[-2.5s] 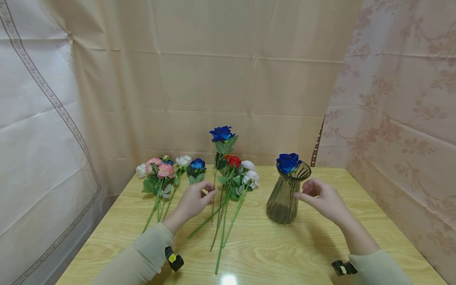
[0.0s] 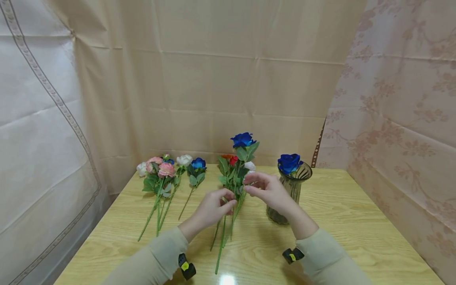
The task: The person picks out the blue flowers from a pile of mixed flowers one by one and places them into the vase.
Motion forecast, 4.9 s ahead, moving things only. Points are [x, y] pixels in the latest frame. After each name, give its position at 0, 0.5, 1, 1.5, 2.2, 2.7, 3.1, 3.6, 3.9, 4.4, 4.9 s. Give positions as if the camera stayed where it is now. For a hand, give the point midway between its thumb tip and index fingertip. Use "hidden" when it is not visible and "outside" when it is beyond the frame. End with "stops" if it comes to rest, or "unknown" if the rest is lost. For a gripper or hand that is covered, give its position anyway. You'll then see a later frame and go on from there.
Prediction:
blue rose with leafy stem: [243, 142] [251, 145] [250, 147] [251, 147] [258, 141] [269, 134] [284, 126] [314, 114] [333, 109] [357, 101] [375, 96]
left hand: [237, 202] [242, 204] [244, 206] [244, 206] [240, 199] [242, 193] [245, 188] [249, 186] [253, 184] [257, 181] [263, 179]
right hand: [245, 183] [244, 181] [244, 182] [245, 182] [251, 178] [260, 173] [271, 168] [293, 157] [308, 151] [329, 141] [341, 131]

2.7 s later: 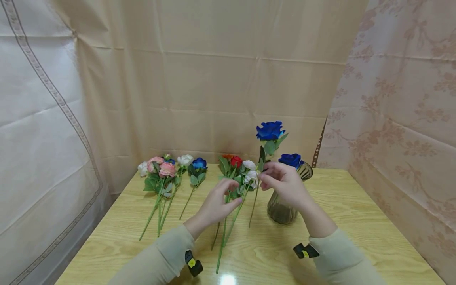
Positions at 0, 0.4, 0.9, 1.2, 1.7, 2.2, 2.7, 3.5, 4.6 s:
blue rose with leafy stem: [270, 134] [285, 125] [315, 114] [334, 109] [358, 101] [376, 96] [388, 84] [374, 83] [345, 108]
left hand: [243, 192] [246, 188] [250, 185] [254, 184] [257, 181] [263, 179] [270, 174] [276, 168] [273, 176]
right hand: [260, 173] [272, 168] [294, 157] [309, 151] [329, 140] [342, 131] [350, 122] [340, 124] [320, 143]

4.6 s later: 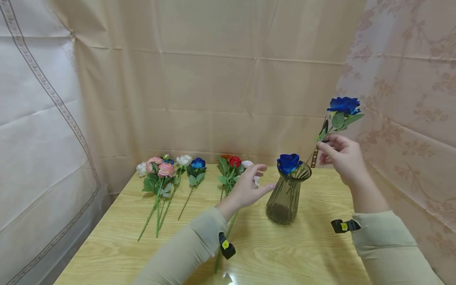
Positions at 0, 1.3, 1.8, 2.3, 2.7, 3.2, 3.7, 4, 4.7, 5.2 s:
blue rose with leafy stem: [343, 108] [310, 141] [306, 144] stops
left hand: [272, 176] [266, 187] [265, 185] [263, 180] [262, 184] [256, 187] [250, 189] [248, 190] [241, 191] [234, 184]
right hand: [319, 142] [305, 170] [312, 161] [320, 155] [315, 160] [309, 167] [304, 175] [299, 176] [293, 183] [293, 183]

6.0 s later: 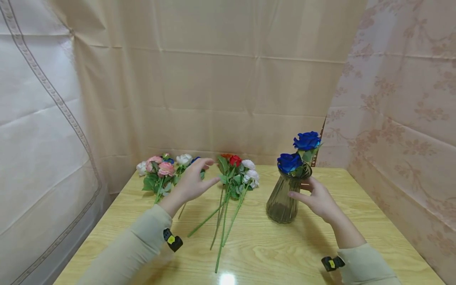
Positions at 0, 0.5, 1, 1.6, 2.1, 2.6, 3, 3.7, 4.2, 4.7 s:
left hand: [218, 170] [205, 164] [199, 166] [194, 174] [194, 184] [192, 191] [190, 197] stops

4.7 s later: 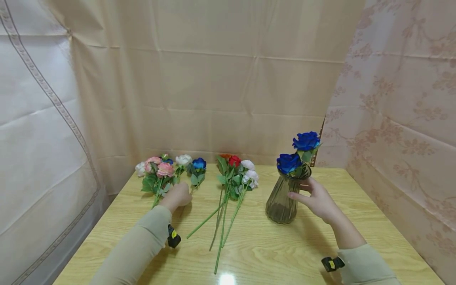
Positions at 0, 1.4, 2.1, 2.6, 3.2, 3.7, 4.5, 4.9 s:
blue rose with leafy stem: [199, 165] [214, 142] [226, 132] [231, 129] [235, 133] [237, 135] [240, 137] [242, 138]
left hand: [189, 197] [204, 186] [218, 182] [223, 184] [226, 188] [228, 190] [231, 192] [233, 193]

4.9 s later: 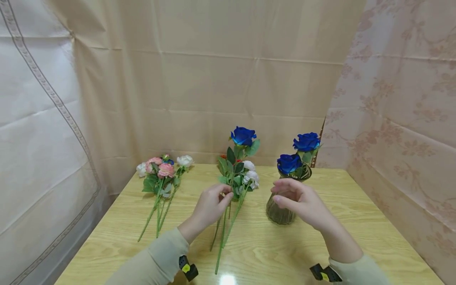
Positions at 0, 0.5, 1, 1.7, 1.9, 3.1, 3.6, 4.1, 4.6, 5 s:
blue rose with leafy stem: [243, 139] [247, 140] [251, 140] [257, 142] [258, 142] [262, 140] [277, 127] [303, 110] [334, 95] [356, 88]
left hand: [234, 193] [237, 195] [241, 195] [245, 198] [246, 198] [244, 197] [242, 191] [245, 180] [249, 174] [252, 169]
right hand: [274, 192] [264, 183] [257, 177] [250, 177] [249, 177] [251, 174] [262, 165] [282, 149] [304, 137] [321, 129]

